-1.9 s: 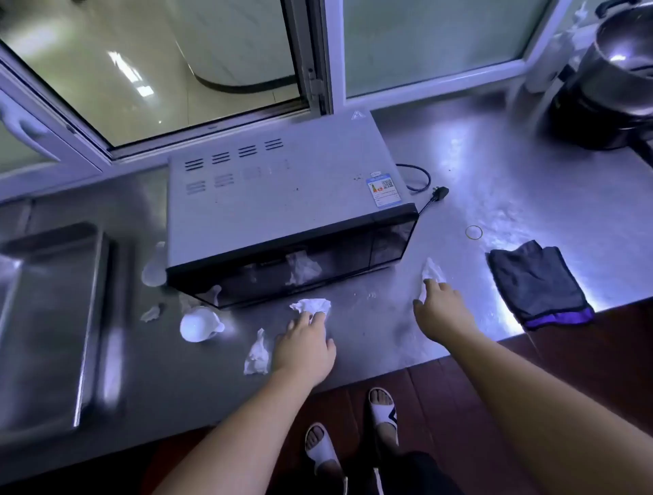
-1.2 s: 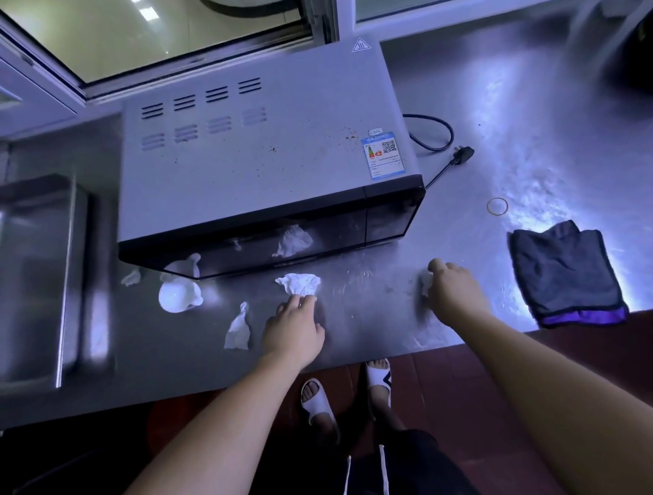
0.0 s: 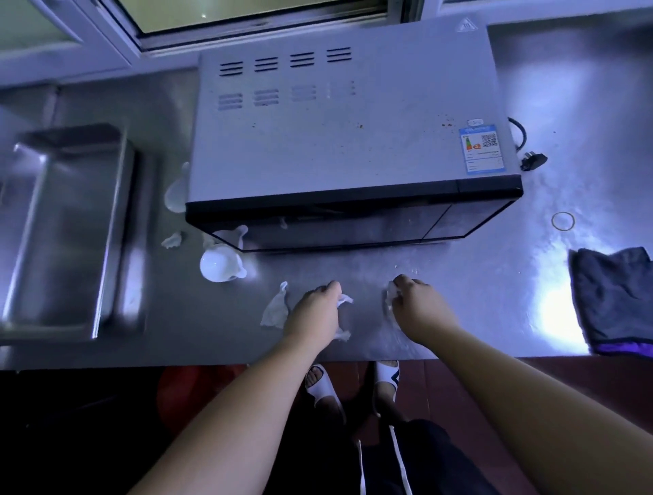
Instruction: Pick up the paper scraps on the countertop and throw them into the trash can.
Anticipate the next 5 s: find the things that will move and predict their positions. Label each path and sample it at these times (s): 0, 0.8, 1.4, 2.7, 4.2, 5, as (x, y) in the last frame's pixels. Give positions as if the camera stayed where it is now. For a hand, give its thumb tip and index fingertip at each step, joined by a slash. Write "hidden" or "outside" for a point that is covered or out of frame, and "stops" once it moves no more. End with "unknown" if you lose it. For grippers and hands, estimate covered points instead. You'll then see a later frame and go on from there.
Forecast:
crumpled white paper scrap: (392, 298) (292, 304) hidden (117, 428) hidden hidden
crumpled white paper scrap: (343, 304) (230, 338) (173, 327) (108, 475) hidden hidden
left hand: (353, 317)/(337, 306) (244, 343)/(228, 337) (165, 339)/(180, 334) (112, 477)/(117, 469) (96, 450)/(95, 427) (176, 352)/(180, 335)
right hand: (403, 298)/(401, 298) (301, 303)/(296, 295) (257, 310)/(265, 316) (125, 428)/(138, 437) (105, 424)/(126, 399) (261, 317)/(269, 297)

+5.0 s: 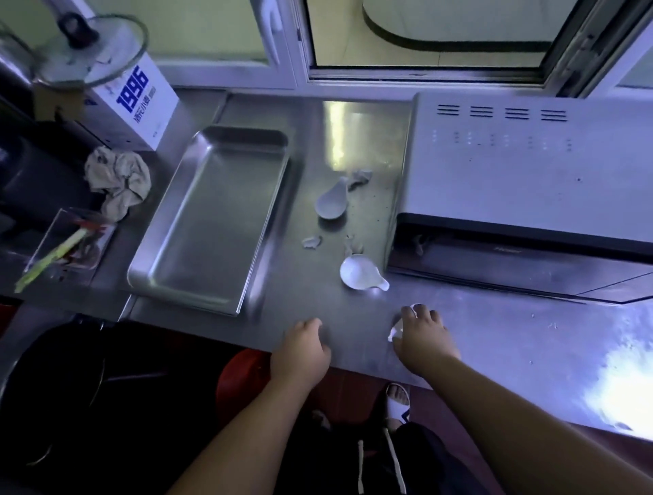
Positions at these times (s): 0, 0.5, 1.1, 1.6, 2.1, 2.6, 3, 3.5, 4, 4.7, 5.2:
crumpled white paper scrap: (396, 330) (393, 331) (401, 308) (403, 311) (397, 314) (356, 334) (276, 378) (210, 406) hidden hidden hidden
crumpled white paper scrap: (352, 245) (352, 245) (358, 246) (337, 253) (315, 259) (295, 317) (239, 406) (199, 441) hidden hidden hidden
left hand: (318, 345)/(319, 330) (327, 293)/(326, 278) (346, 244)/(363, 236) (345, 245)/(347, 243) (305, 259)/(309, 261) (286, 316)/(283, 319) (230, 405)/(233, 407) (187, 439)/(187, 446) (189, 442)/(186, 420) (280, 336)/(283, 322) (291, 259)/(298, 244)
right hand: (399, 332)/(404, 315) (403, 329)/(399, 315) (410, 306)/(409, 304) (414, 309)/(412, 307) (411, 314)/(406, 313) (361, 331)/(362, 328) (279, 375)/(277, 364) (211, 408)/(214, 395) (213, 404)/(220, 386) (321, 310)/(324, 294) (338, 236)/(346, 225)

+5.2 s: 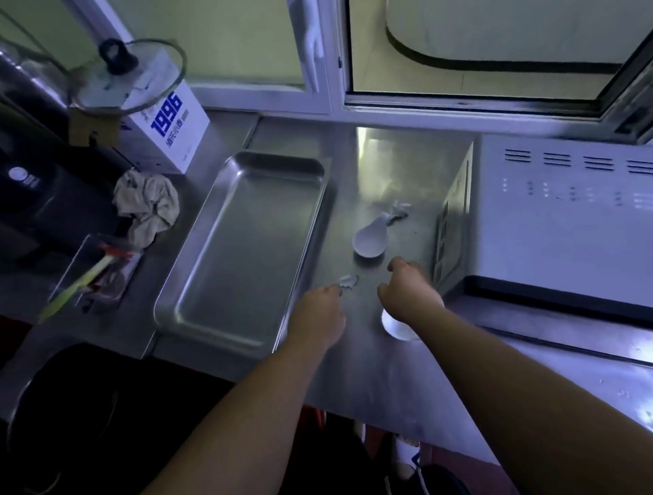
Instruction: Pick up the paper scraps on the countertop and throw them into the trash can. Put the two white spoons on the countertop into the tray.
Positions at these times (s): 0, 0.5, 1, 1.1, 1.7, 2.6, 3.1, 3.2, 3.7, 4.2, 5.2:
small white paper scrap: (348, 281) (347, 278) (346, 276) (344, 271) (344, 267) (308, 396) outside outside outside hidden hidden
twisted white paper scrap: (399, 210) (399, 210) (396, 210) (396, 211) (401, 241) (344, 372) (266, 463) (257, 466) (229, 475) hidden hidden
left hand: (333, 308)/(339, 289) (345, 286)/(356, 278) (336, 274)/(341, 276) (334, 270)/(338, 271) (339, 263)/(342, 267) (307, 397)/(308, 403) outside outside outside/(193, 492) (237, 465)/(242, 449) (385, 327)/(384, 316)
right hand: (385, 284)/(392, 271) (397, 247)/(403, 239) (394, 213)/(400, 205) (393, 215)/(396, 201) (404, 237)/(409, 239) (337, 378)/(348, 381) (250, 477)/(263, 471) (246, 477)/(251, 471) (226, 483)/(233, 453) (283, 446)/(291, 430) (441, 346)/(435, 357)

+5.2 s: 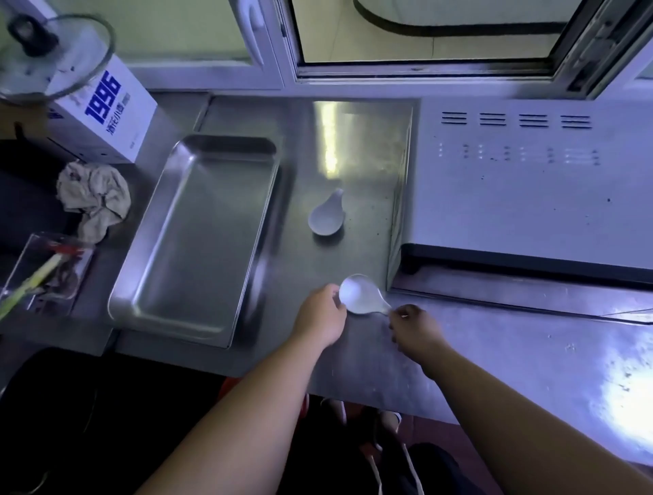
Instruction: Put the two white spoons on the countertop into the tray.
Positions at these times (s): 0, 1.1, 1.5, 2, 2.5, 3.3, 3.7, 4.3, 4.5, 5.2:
white ceramic spoon: (362, 295) (264, 236) (181, 264) (161, 274) stops
white ceramic spoon: (328, 215) (328, 215) (328, 215) (328, 215) (328, 215) (328, 215) (328, 215) (325, 220) (321, 225) (236, 227)
left hand: (340, 301)/(340, 291) (239, 245)/(245, 236) (161, 281)/(169, 273) (137, 293)/(147, 290) (148, 292)/(156, 285) (181, 244)/(183, 233) (275, 223)/(280, 215) (313, 236)/(317, 232) (309, 237)/(313, 236) (222, 244)/(232, 239)
right hand: (394, 315)/(391, 327) (287, 231)/(283, 242) (200, 251)/(200, 261) (181, 263)/(184, 273) (183, 255)/(184, 262) (232, 205)/(234, 203) (333, 196)/(332, 193) (341, 193)/(341, 190) (342, 200)/(339, 198) (252, 198)/(251, 195)

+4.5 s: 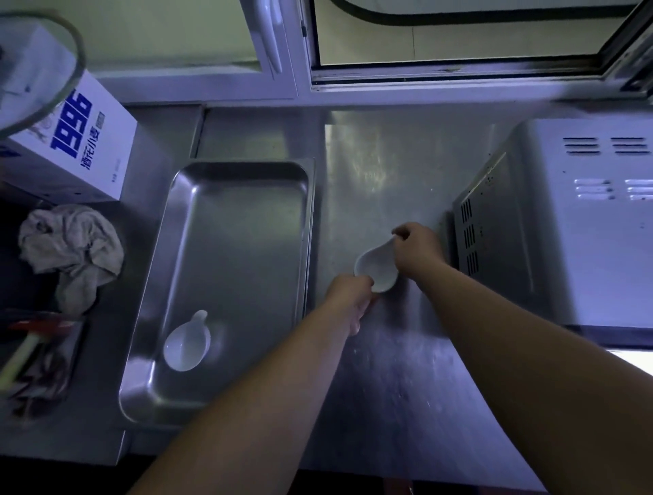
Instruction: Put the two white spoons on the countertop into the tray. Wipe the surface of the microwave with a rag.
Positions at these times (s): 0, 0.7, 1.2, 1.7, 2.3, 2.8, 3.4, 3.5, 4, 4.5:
white ceramic spoon: (377, 266) (289, 292) (232, 356) (230, 358) (237, 357) stops
left hand: (371, 286)/(377, 285) (283, 319)/(290, 308) (228, 377)/(226, 377) (222, 381)/(224, 371) (220, 373)/(213, 358) (426, 400)/(408, 370) outside outside outside outside
right hand: (402, 237)/(393, 231) (312, 253)/(305, 246) (251, 321)/(245, 313) (245, 325)/(243, 312) (262, 328)/(265, 302) (448, 395)/(444, 359) outside outside outside outside

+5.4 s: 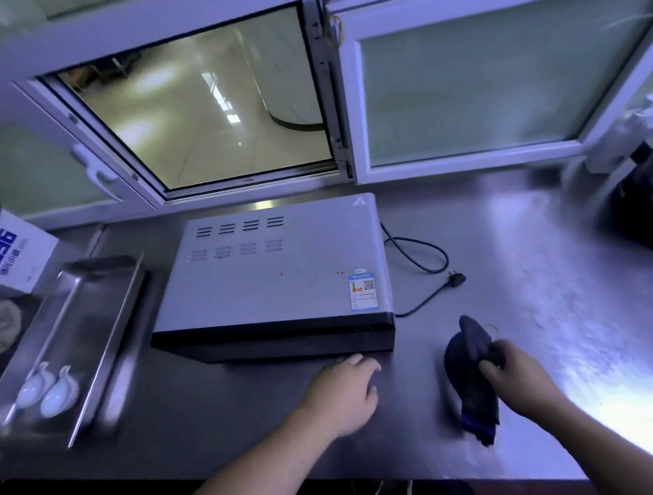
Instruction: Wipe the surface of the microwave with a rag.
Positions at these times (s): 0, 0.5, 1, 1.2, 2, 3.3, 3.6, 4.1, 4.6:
dark gray and purple rag: (474, 378) (387, 287) (362, 279) (343, 293) (342, 252) (271, 298) (338, 257) (222, 261) (319, 259)
left hand: (373, 383)/(379, 365) (219, 325)/(224, 315) (178, 307)/(166, 291) (182, 305)/(166, 290) (179, 307)/(169, 292) stops
right hand: (485, 367)/(493, 366) (403, 281)/(399, 268) (360, 279)/(359, 253) (319, 307)/(318, 277) (319, 246)/(323, 224) (252, 320)/(248, 294) (321, 259)/(326, 236) (202, 271)/(205, 246) (297, 263)/(307, 238)

